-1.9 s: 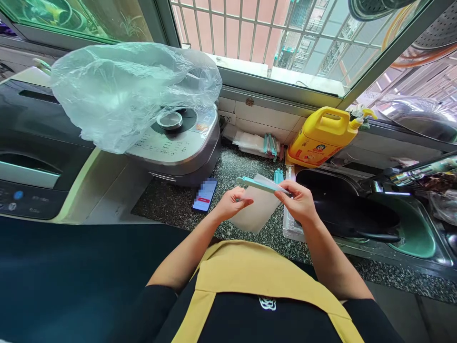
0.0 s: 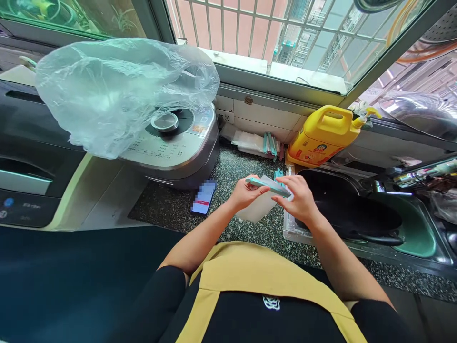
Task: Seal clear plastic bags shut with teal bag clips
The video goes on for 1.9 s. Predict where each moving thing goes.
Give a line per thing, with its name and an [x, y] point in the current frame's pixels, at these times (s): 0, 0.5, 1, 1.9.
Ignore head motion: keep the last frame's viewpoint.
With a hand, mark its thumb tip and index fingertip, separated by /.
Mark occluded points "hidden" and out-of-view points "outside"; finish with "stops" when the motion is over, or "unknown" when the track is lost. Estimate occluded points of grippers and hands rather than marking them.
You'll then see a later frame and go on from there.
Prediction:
clear plastic bag: [258, 202] [265, 172] [258, 144] [257, 141]
teal bag clip: [268, 187] [285, 156] [276, 145] [274, 143]
left hand: [272, 187]/[255, 192] [250, 168]/[245, 172] [248, 133]/[247, 134] [245, 129]/[243, 128]
right hand: [273, 195]/[275, 183] [285, 167]/[286, 168] [278, 146]/[278, 149] [277, 141]/[278, 146]

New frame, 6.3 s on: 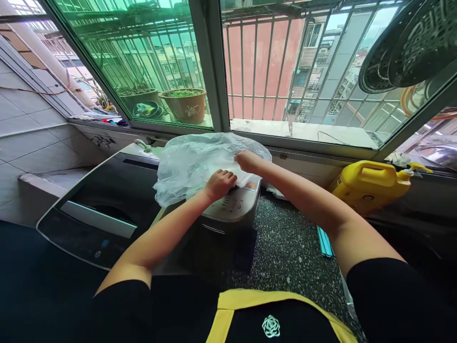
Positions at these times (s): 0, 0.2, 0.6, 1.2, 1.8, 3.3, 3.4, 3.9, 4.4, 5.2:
clear plastic bag: hidden hidden [241, 178] [294, 212] [327, 270] [323, 272] [323, 277] [323, 278] [317, 288] [292, 264]
large translucent plastic bag: [204, 164] [203, 168] [207, 168] [216, 169] stops
left hand: [233, 179]/[233, 182] [234, 175]/[236, 176] [245, 185]/[238, 178] [289, 215]/[284, 219] [270, 255]/[269, 253] [272, 253]/[271, 253] [257, 249]/[252, 242] [265, 249]/[259, 241] [313, 274]/[305, 278] [279, 242]/[273, 251]
right hand: [241, 165]/[240, 170] [255, 163]/[256, 171] [246, 170]/[242, 172] [304, 215]/[305, 228] [353, 260]/[357, 275] [332, 260]/[340, 278] [331, 260]/[341, 279] [326, 263]/[337, 282] [316, 264]/[329, 279] [317, 271]/[317, 274]

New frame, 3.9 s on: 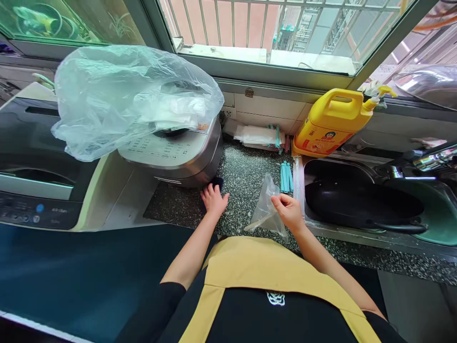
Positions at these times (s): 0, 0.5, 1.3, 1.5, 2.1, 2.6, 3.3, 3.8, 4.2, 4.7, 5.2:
clear plastic bag: [267, 208] [261, 216] [241, 201] [236, 197] [268, 196] [291, 203] [285, 176] [294, 176] [288, 181] [275, 175] [253, 169]
left hand: [227, 193]/[222, 187] [258, 205]/[253, 210] [229, 183]/[223, 192] [229, 176]/[224, 187] [249, 197]/[237, 188] [257, 167]/[261, 168] [248, 160]/[248, 156] [258, 162]/[252, 165] [286, 165]/[282, 144] [257, 141]/[253, 146] [235, 141]/[232, 145]
right hand: [270, 195]/[279, 209] [262, 197]/[273, 208] [263, 203]/[264, 205] [246, 226]/[254, 216] [281, 185]/[281, 191] [297, 186]/[299, 190] [303, 167]/[307, 176] [309, 168]/[314, 177] [290, 175]/[300, 185] [304, 204]/[306, 193] [290, 200]/[296, 188]

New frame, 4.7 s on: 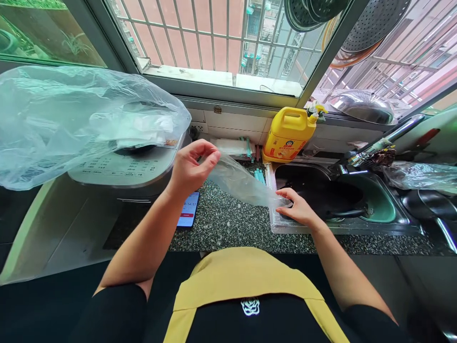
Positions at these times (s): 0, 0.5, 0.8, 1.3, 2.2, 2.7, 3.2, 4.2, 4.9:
clear plastic bag: [243, 182] [224, 179] [213, 174] [244, 193] [241, 207] [238, 198] [234, 185] [226, 186] [242, 193]
left hand: [219, 154]/[217, 158] [202, 155]/[200, 159] [191, 152]/[189, 156] [206, 174]/[204, 176] [215, 183]/[213, 186] [221, 205]/[224, 207] [233, 206]/[234, 208] [207, 196]/[209, 199] [243, 208]/[246, 206]
right hand: [274, 206]/[274, 195] [262, 204]/[267, 192] [250, 191]/[251, 193] [279, 202]/[282, 213] [272, 194]/[273, 182] [244, 181]/[245, 185] [260, 189]/[264, 178] [244, 195]/[248, 199] [241, 203]/[243, 210]

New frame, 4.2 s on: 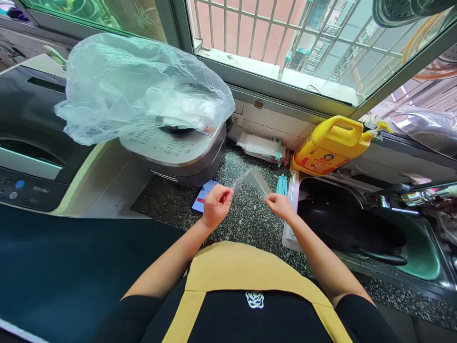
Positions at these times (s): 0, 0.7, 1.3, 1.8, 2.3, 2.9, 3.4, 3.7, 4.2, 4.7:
clear plastic bag: [251, 186] [267, 199] [268, 206] [254, 212] [248, 222] [251, 227] [264, 220] [259, 217] [260, 216] [259, 220]
left hand: [232, 193]/[233, 196] [265, 214]/[268, 213] [260, 222]/[266, 216] [240, 207]/[244, 208] [228, 200]/[230, 205] [239, 209]/[238, 199] [252, 203]/[248, 208] [250, 202]/[247, 207] [260, 215]/[256, 212] [246, 202]/[243, 206]
right hand: [264, 199]/[267, 205] [264, 209]/[263, 216] [260, 209]/[261, 216] [272, 221]/[274, 212] [274, 213]/[273, 218] [271, 215]/[271, 219] [288, 222]/[280, 217] [281, 222]/[279, 230] [264, 214]/[263, 217] [273, 229]/[273, 236]

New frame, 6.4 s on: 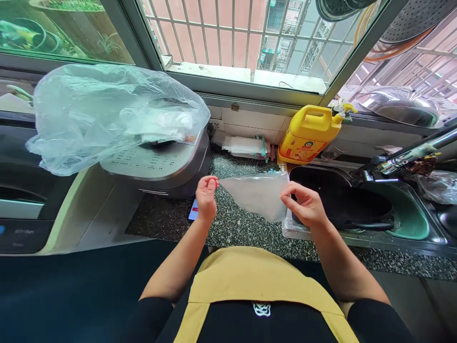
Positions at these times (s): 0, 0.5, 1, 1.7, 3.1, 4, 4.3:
clear plastic bag: [257, 194] [263, 193] [256, 196] [255, 191] [238, 201] [250, 206] [248, 204]
left hand: [212, 179]/[215, 180] [246, 192]/[242, 194] [227, 179]/[223, 170] [243, 173]/[240, 174] [227, 187]/[223, 188] [236, 195]/[232, 197] [249, 207]/[246, 210]
right hand: [281, 196]/[284, 203] [286, 195]/[287, 198] [277, 197]/[278, 202] [282, 206]/[284, 210] [269, 197]/[272, 201] [274, 201]/[279, 195] [259, 197]/[258, 195]

